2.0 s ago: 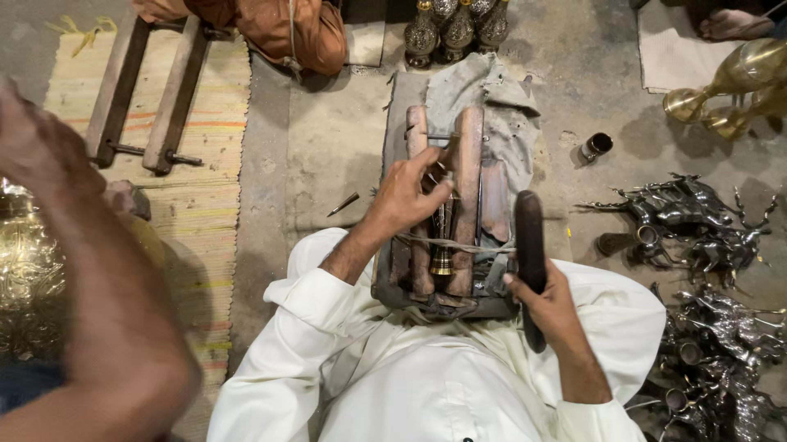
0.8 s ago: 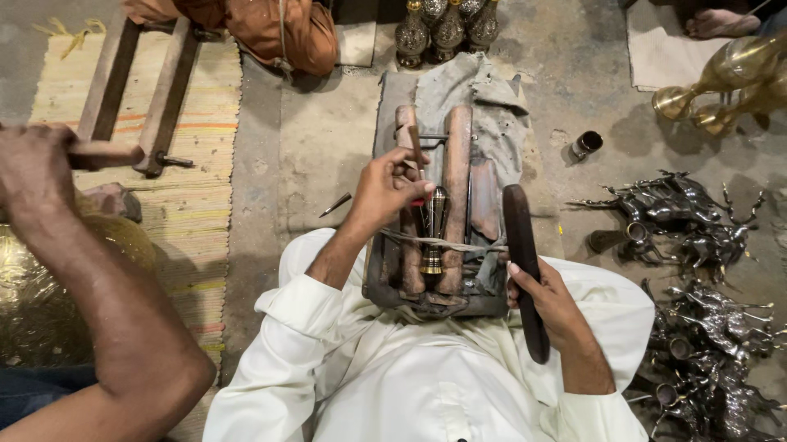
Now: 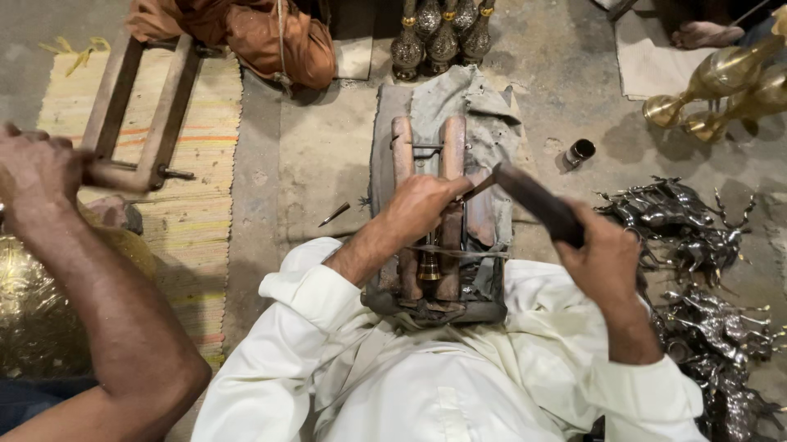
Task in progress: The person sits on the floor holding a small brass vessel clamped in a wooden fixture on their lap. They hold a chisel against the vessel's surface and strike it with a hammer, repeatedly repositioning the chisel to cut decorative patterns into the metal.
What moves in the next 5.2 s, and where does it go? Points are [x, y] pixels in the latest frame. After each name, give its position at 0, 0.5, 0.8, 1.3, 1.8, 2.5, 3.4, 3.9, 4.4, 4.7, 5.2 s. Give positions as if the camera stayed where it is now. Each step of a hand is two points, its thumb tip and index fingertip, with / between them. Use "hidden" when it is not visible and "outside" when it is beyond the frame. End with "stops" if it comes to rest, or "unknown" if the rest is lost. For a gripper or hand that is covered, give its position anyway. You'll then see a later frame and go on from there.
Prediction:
small metal chisel: [475, 189] [485, 197] [485, 203] [467, 192] [467, 191] [441, 188] [424, 192] [422, 194] [406, 192] [372, 172] [409, 186]
dark wooden hammer stick: [559, 221] [572, 230] [559, 244] [556, 240] [575, 211] [491, 107] [563, 150] [566, 145] [521, 145] [469, 185] [485, 184]
left hand: [457, 204]/[469, 186] [460, 213]/[472, 195] [453, 207]/[473, 200] [450, 210]/[462, 183] [448, 210]/[458, 186] [443, 202]/[440, 181] [436, 201]/[423, 189] [438, 200]/[421, 193] [426, 200]/[419, 197] [396, 192]/[386, 175] [430, 207]/[421, 188]
right hand: [558, 235]/[572, 202] [553, 250]/[566, 222] [551, 259]/[570, 235] [539, 251]/[557, 232] [571, 225]/[573, 188] [490, 134]/[484, 89] [542, 150]/[517, 131] [537, 145]/[512, 127] [530, 166]/[516, 123] [463, 209]/[460, 174] [461, 205]/[462, 187]

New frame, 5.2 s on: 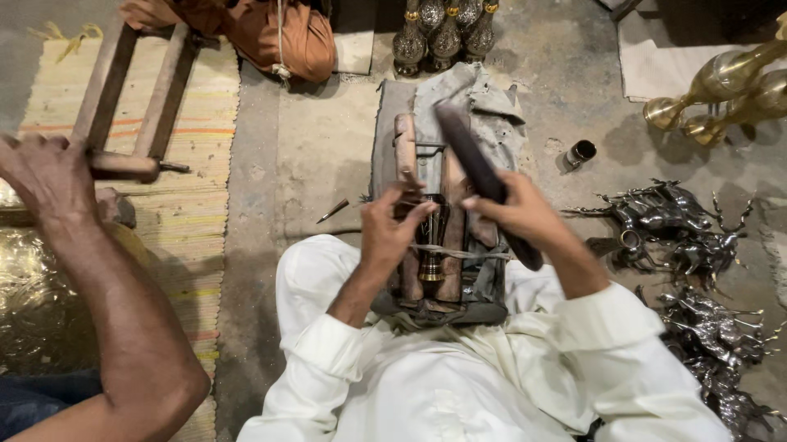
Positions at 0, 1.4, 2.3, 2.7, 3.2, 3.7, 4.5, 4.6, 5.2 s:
small metal chisel: [411, 184] [429, 198] [469, 193] [479, 198] [461, 194] [450, 189] [419, 182] [414, 182] [399, 195]
dark wooden hammer stick: [487, 184] [558, 166] [581, 211] [581, 221] [576, 226] [575, 201] [538, 139] [527, 138] [516, 139]
left hand: [431, 206]/[423, 187] [441, 209]/[426, 193] [454, 212]/[465, 188] [459, 212]/[472, 195] [450, 209]/[462, 184] [447, 208]/[450, 181] [433, 199]/[425, 186] [430, 201]/[419, 188] [420, 205]/[409, 194]
right hand: [463, 205]/[464, 187] [539, 175]/[543, 141] [574, 229]/[575, 185] [570, 242]/[578, 205] [571, 242]/[578, 207] [572, 216]/[557, 170] [518, 140]/[493, 116] [502, 141]/[486, 120] [491, 151]/[469, 131]

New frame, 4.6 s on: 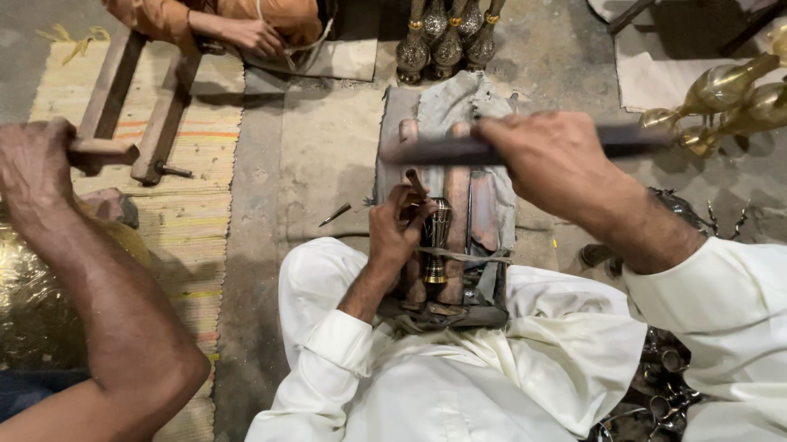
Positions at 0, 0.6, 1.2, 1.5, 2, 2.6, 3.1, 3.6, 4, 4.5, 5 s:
small metal chisel: [417, 187] [402, 200] [368, 225] [379, 217] [397, 200] [417, 183] [437, 191] [463, 194] [485, 197] [485, 205] [465, 194]
dark wooden hammer stick: [529, 145] [519, 146] [443, 201] [453, 199] [520, 257] [519, 258] [532, 225] [572, 215] [565, 234] [567, 235] [578, 226]
left hand: [432, 205]/[422, 192] [422, 209]/[412, 199] [390, 241]/[382, 227] [398, 236]/[390, 218] [415, 222]/[408, 201] [435, 206]/[423, 189] [447, 204]/[440, 187] [452, 213]/[457, 188] [461, 212]/[476, 194] [450, 208]/[476, 199] [452, 213]/[460, 191]
right hand: [504, 147]/[489, 127] [493, 158]/[472, 137] [429, 218]/[434, 200] [436, 221]/[446, 197] [504, 261]/[503, 261] [508, 269]/[498, 258] [520, 245]/[527, 210] [549, 231]/[568, 193] [563, 252]/[569, 210] [561, 251]/[577, 222] [558, 236]/[578, 212]

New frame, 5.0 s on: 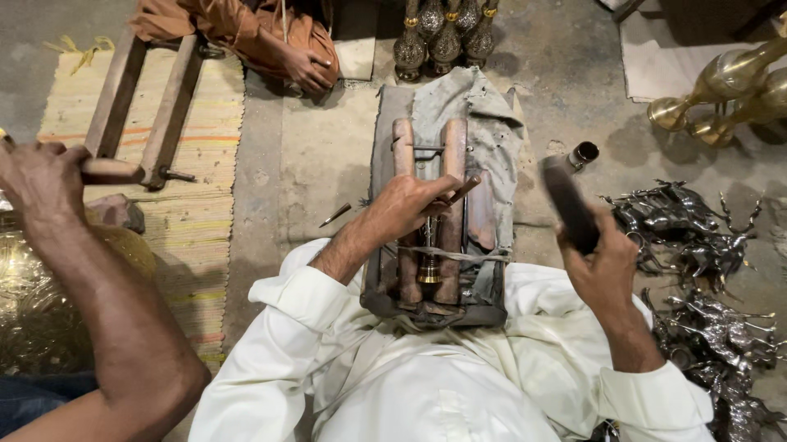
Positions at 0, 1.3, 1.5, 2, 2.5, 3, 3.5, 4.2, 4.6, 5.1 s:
small metal chisel: [461, 192] [413, 203] [415, 201] [438, 194] [449, 201] [456, 203] [378, 194] [453, 187] [459, 194] [435, 195]
dark wooden hammer stick: [578, 221] [538, 146] [551, 152] [560, 169] [577, 203] [591, 203] [469, 198] [511, 199] [569, 203] [560, 174]
left hand: [449, 211]/[456, 188] [430, 208]/[414, 196] [432, 209]/[420, 200] [439, 209]/[439, 185] [443, 216]/[453, 190] [439, 218]/[450, 200] [396, 213]/[388, 194] [446, 207]/[449, 182] [446, 213]/[453, 189] [445, 207]/[433, 189]
right hand: [558, 232]/[578, 207] [503, 151]/[486, 132] [518, 158]/[490, 135] [556, 186]/[543, 147] [575, 215]/[559, 175] [578, 223]/[570, 181] [447, 216]/[462, 189] [495, 220]/[491, 198] [561, 215]/[559, 174] [543, 177]/[526, 145]

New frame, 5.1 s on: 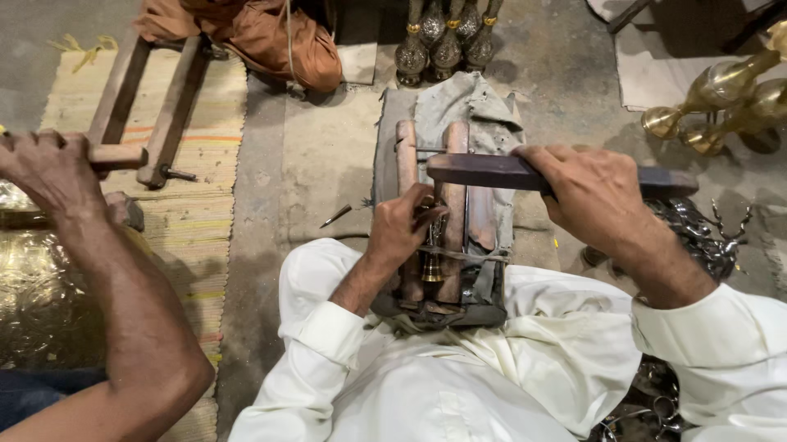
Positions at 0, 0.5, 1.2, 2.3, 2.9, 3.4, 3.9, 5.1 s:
small metal chisel: [437, 196] [452, 196] [461, 203] [411, 197] [421, 200] [428, 199] [447, 201] [409, 198]
dark wooden hammer stick: [559, 177] [572, 185] [581, 205] [509, 142] [563, 153] [563, 182] [586, 191] [521, 143]
left hand: [446, 208]/[435, 190] [448, 209]/[447, 190] [439, 218]/[456, 196] [430, 210]/[417, 200] [437, 211]/[427, 201] [439, 215]/[430, 199] [445, 217]/[444, 193] [428, 210]/[419, 196]
right hand: [543, 179]/[527, 149] [568, 199]/[553, 160] [572, 222]/[576, 183] [491, 147]/[462, 128] [539, 161]/[508, 136] [553, 193]/[531, 156] [580, 201]/[555, 164] [503, 150]/[466, 128]

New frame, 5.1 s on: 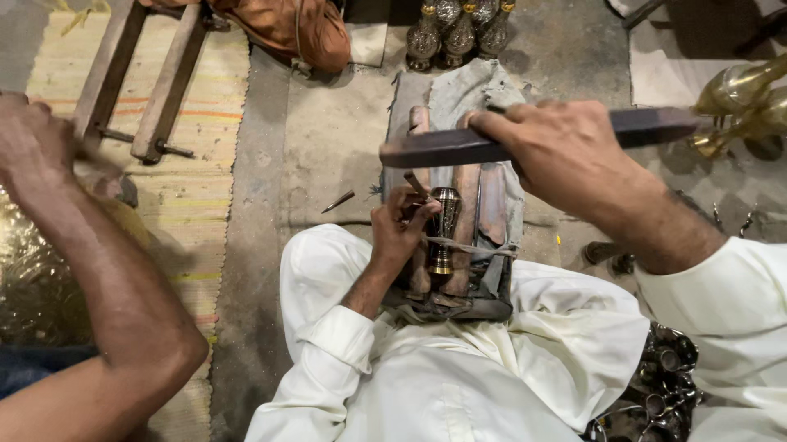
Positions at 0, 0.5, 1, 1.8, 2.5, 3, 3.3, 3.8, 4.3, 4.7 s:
small metal chisel: [418, 188] [404, 192] [404, 200] [430, 231] [440, 225] [442, 224] [442, 221] [450, 220] [462, 235] [471, 241]
dark wooden hammer stick: [541, 138] [509, 124] [501, 127] [512, 215] [590, 301] [695, 322] [720, 340] [643, 281] [629, 387] outside
left hand: [437, 201]/[428, 186] [435, 195]/[418, 183] [433, 202]/[413, 194] [454, 231]/[443, 222] [457, 231]/[444, 218] [457, 227]/[446, 214] [458, 227]/[446, 213] [458, 232]/[450, 216] [472, 237]/[467, 223] [472, 246]/[469, 235]
right hand: [521, 143]/[485, 118] [464, 143]/[433, 109] [453, 148]/[445, 129] [513, 230]/[493, 197] [566, 313]/[580, 293] [651, 334]/[668, 333] [681, 333]/[696, 335] [607, 286]/[620, 274] [620, 424]/[608, 388] outside

